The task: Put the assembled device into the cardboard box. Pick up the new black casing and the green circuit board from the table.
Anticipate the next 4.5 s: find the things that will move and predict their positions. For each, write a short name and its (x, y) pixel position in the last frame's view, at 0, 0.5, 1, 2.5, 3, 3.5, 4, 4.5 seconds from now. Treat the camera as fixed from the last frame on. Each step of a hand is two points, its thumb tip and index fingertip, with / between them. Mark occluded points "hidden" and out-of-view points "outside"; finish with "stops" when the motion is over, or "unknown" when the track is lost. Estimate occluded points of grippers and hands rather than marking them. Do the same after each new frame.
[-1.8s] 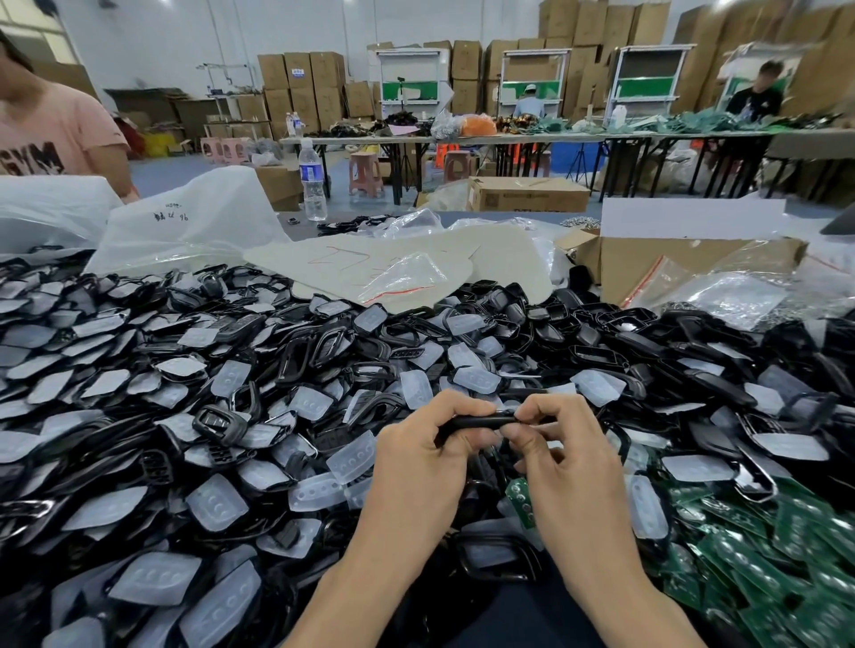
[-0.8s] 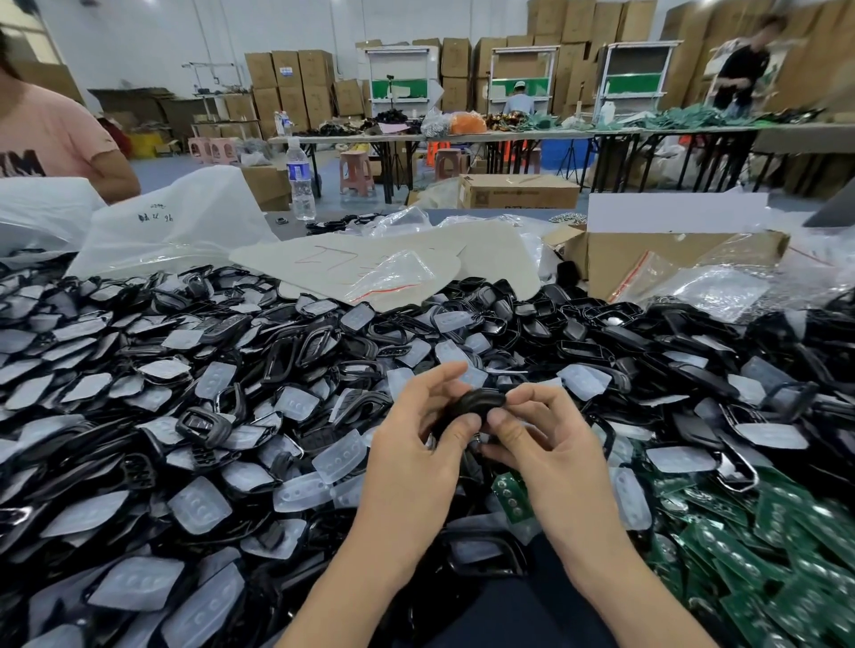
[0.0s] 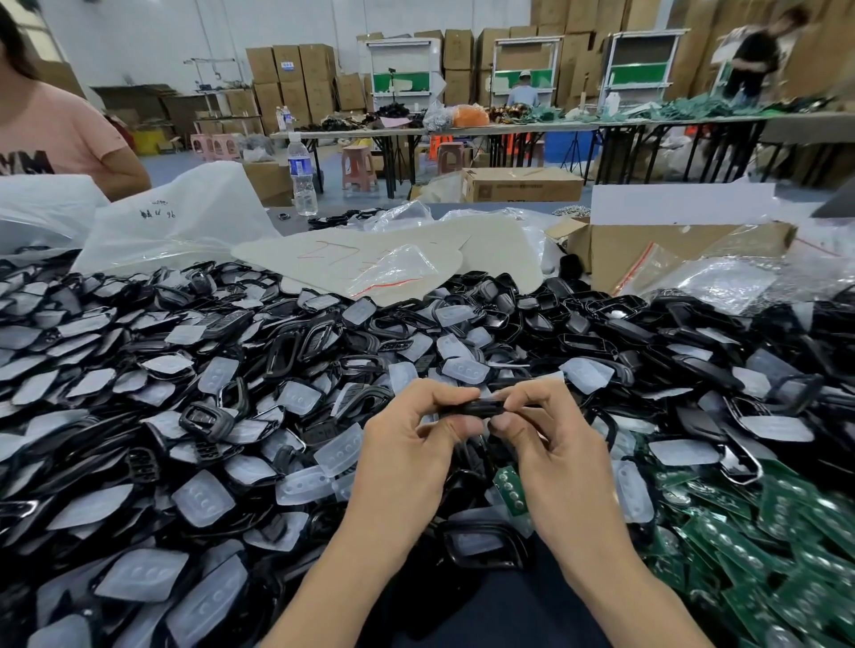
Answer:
assembled black key fob: (476, 408) (467, 417) (482, 400) outside hidden hidden hidden hidden
left hand: (463, 423)/(481, 401) (462, 393)/(482, 399) (490, 407)/(493, 386) outside unknown
right hand: (497, 416)/(500, 409) (486, 413)/(487, 392) (509, 397)/(520, 390) outside unknown

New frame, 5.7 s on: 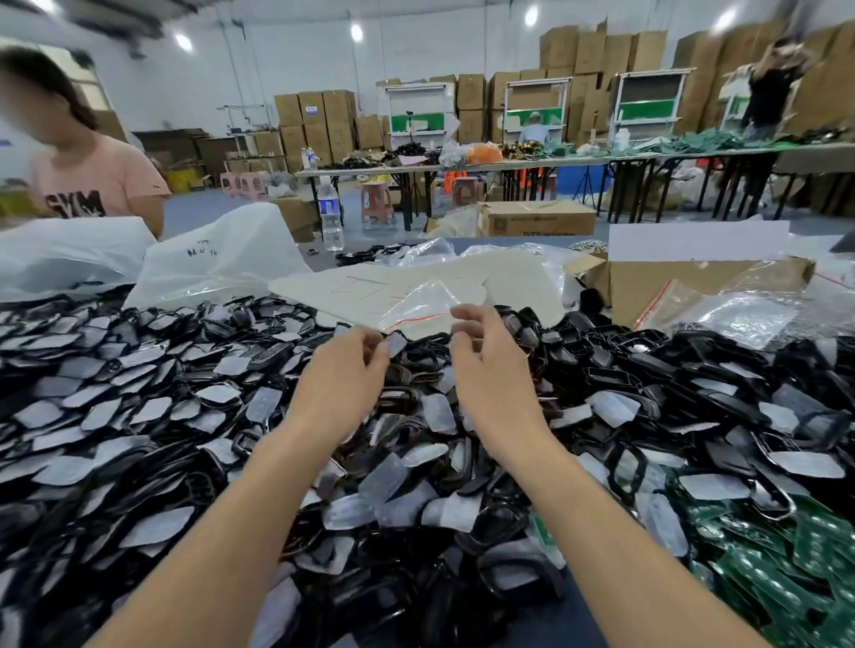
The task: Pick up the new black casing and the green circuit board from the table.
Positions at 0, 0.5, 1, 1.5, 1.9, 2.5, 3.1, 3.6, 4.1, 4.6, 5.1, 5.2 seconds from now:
translucent cover in black frame: hidden hidden (419, 321) (475, 365) (530, 474) (537, 559) (548, 634) stops
left hand: (386, 339)/(382, 337) (386, 330)/(365, 346) (415, 323)/(410, 320) (458, 361)/(477, 352) (517, 480)/(549, 486) (522, 565)/(540, 554) (484, 491)/(483, 494) (277, 353)/(284, 353) (247, 339)/(248, 338) (442, 341)/(444, 338) outside outside/(819, 589)
right hand: (462, 329)/(450, 307) (433, 312)/(430, 303) (422, 306)/(420, 300) (481, 356)/(468, 359) (548, 469)/(528, 479) (558, 555)/(533, 562) (509, 407)/(491, 397) (381, 341)/(372, 336) (334, 343)/(330, 339) (488, 319)/(475, 316) (673, 382)/(666, 373) (667, 384)/(660, 373)

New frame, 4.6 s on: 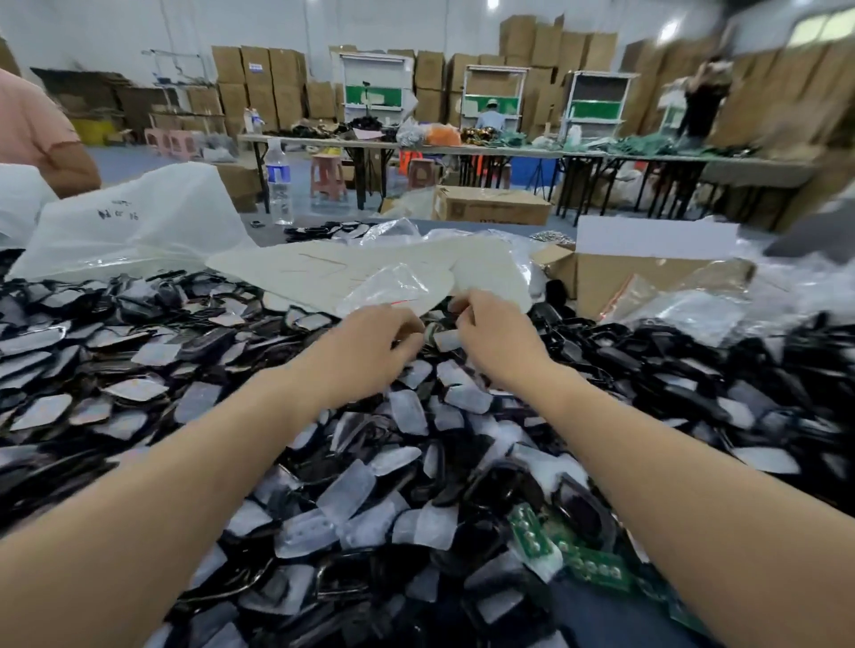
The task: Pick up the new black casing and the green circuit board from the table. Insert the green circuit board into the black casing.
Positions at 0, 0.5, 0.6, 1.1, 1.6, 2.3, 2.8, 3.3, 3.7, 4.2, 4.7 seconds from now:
black casing half: hidden hidden hidden hidden (532, 345) (494, 396) (505, 392) (495, 398) (496, 400) (491, 402) (486, 412)
green circuit board: hidden hidden hidden (670, 472) (494, 386) (448, 404) (457, 393) (482, 412) stops
left hand: (420, 333)/(420, 329) outside/(844, 613) outside/(802, 594) (668, 482)/(656, 486) (490, 382)/(485, 356) (434, 385)/(445, 372) (445, 402)/(472, 395) (465, 408)/(474, 392) (463, 409)/(476, 395) (465, 409)/(473, 397) (469, 405)/(454, 393)
right hand: (469, 309)/(453, 305) (649, 380)/(639, 370) (643, 382)/(634, 369) (589, 375)/(594, 384) (552, 341)/(553, 330) (517, 401)/(512, 386) (521, 402)/(523, 380) (507, 409)/(507, 389) (506, 410)/(504, 391) (502, 416)/(501, 393) (499, 415)/(497, 398)

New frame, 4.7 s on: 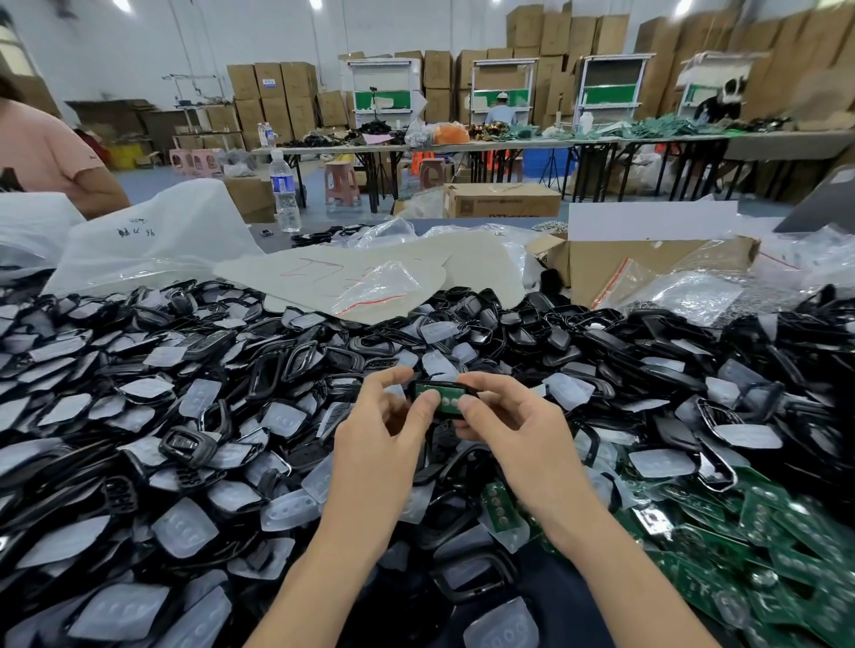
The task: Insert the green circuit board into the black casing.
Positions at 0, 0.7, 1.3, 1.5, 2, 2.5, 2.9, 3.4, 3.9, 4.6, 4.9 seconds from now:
black casing half: (448, 394) (448, 398) (515, 399) (547, 411) (522, 434) (538, 402) (538, 406) (534, 408) (539, 405) (534, 410) (529, 410)
green circuit board: (444, 398) (451, 403) (515, 390) (549, 401) (523, 427) (538, 402) (538, 406) (534, 408) (539, 406) (534, 410) (529, 412)
translucent cover in black frame: (501, 627) (501, 627) (506, 619) (512, 615) (471, 392) (479, 399) (475, 403) (472, 406) (474, 405) (470, 404) (466, 405)
left hand: (431, 388)/(418, 378) (434, 387)/(451, 368) (518, 626)/(494, 567) (520, 631)/(488, 579) (476, 392)/(478, 387) (460, 394)/(486, 382) (464, 410)/(486, 393) (466, 410)/(483, 402) (465, 406)/(490, 384) (463, 402)/(479, 382) (478, 408)/(490, 393)
right hand: (461, 397)/(455, 380) (439, 412)/(441, 392) (506, 394)/(515, 380) (536, 408)/(541, 368) (508, 389)/(483, 370) (497, 379)/(495, 369) (496, 380)/(491, 380) (490, 386)/(488, 386) (499, 382)/(492, 378) (500, 382)/(486, 379) (489, 389)/(483, 386)

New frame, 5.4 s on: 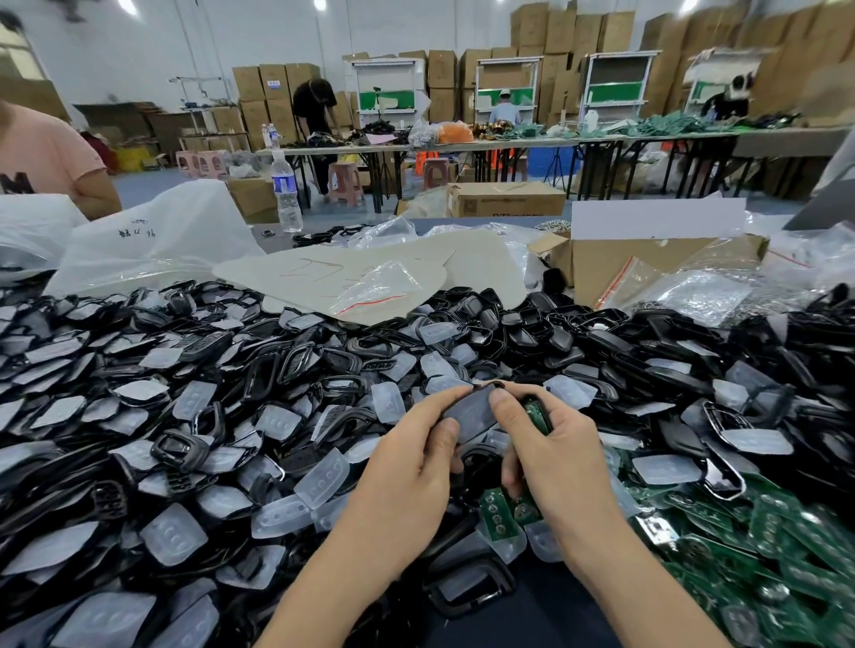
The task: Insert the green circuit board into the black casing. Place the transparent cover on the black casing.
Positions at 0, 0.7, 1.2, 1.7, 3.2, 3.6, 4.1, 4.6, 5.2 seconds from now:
black casing half: (536, 414) (528, 421) (531, 418) (526, 420) (542, 414) (532, 419) (525, 422) (527, 422) (517, 441)
green circuit board: (536, 415) (528, 423) (533, 419) (526, 421) (543, 415) (532, 420) (525, 424) (527, 423) (514, 422)
translucent cover in black frame: (472, 412) (468, 419) (463, 414) (466, 417) (478, 414) (471, 429) (465, 431) (467, 435) (454, 416)
left hand: (453, 422)/(482, 392) (470, 428)/(481, 413) (463, 415)/(478, 407) (475, 428)/(478, 411) (469, 427)/(479, 405) (464, 451)/(476, 408) (472, 445)/(478, 419) (469, 459)/(490, 414) (452, 420)/(458, 407)
right hand: (497, 387)/(490, 389) (486, 401)/(478, 400) (495, 387)/(481, 381) (482, 403)/(478, 400) (499, 389)/(502, 382) (490, 400)/(486, 401) (482, 405)/(482, 403) (481, 406)/(479, 405) (493, 384)/(478, 386)

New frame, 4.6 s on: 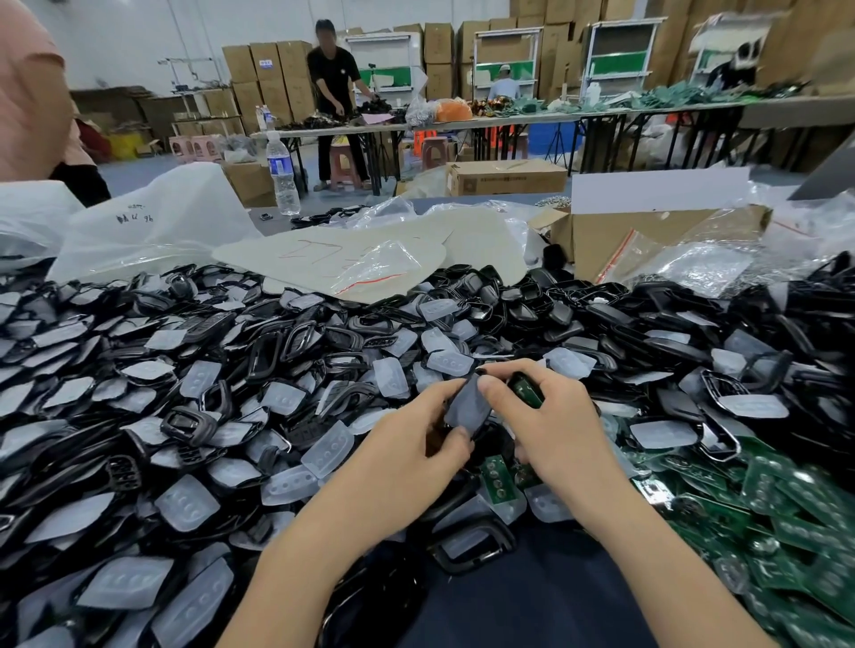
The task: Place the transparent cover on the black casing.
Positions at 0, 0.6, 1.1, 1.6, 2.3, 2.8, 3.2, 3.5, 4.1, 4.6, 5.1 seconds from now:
black casing half: (526, 390) (516, 409) (504, 398) (508, 378) (499, 387) (507, 389) (479, 418) (480, 420) (489, 397) (485, 406) (480, 409)
green circuit board: (526, 391) (514, 391) (504, 390) (508, 377) (499, 387) (507, 388) (479, 417) (480, 418) (489, 396) (485, 403) (481, 405)
translucent cover in black frame: (468, 405) (455, 386) (436, 373) (421, 359) (452, 379) (465, 376) (446, 369) (423, 362) (445, 385) (451, 390) (452, 391)
left hand: (470, 427)/(490, 383) (453, 391)/(458, 377) (434, 374)/(435, 359) (419, 359)/(418, 346) (448, 380)/(456, 361) (466, 384)/(464, 384) (445, 372)/(459, 382) (421, 364)/(438, 366) (443, 384)/(467, 378) (449, 399)/(450, 346) (452, 405)/(454, 346)
right hand: (481, 376)/(479, 375) (493, 353)/(478, 357) (486, 381)/(471, 359) (482, 374)/(477, 355) (485, 370)/(477, 358) (488, 368)/(490, 359) (454, 394)/(460, 381) (450, 388)/(452, 382) (478, 393)/(457, 389) (471, 402)/(454, 405) (466, 400)/(452, 412)

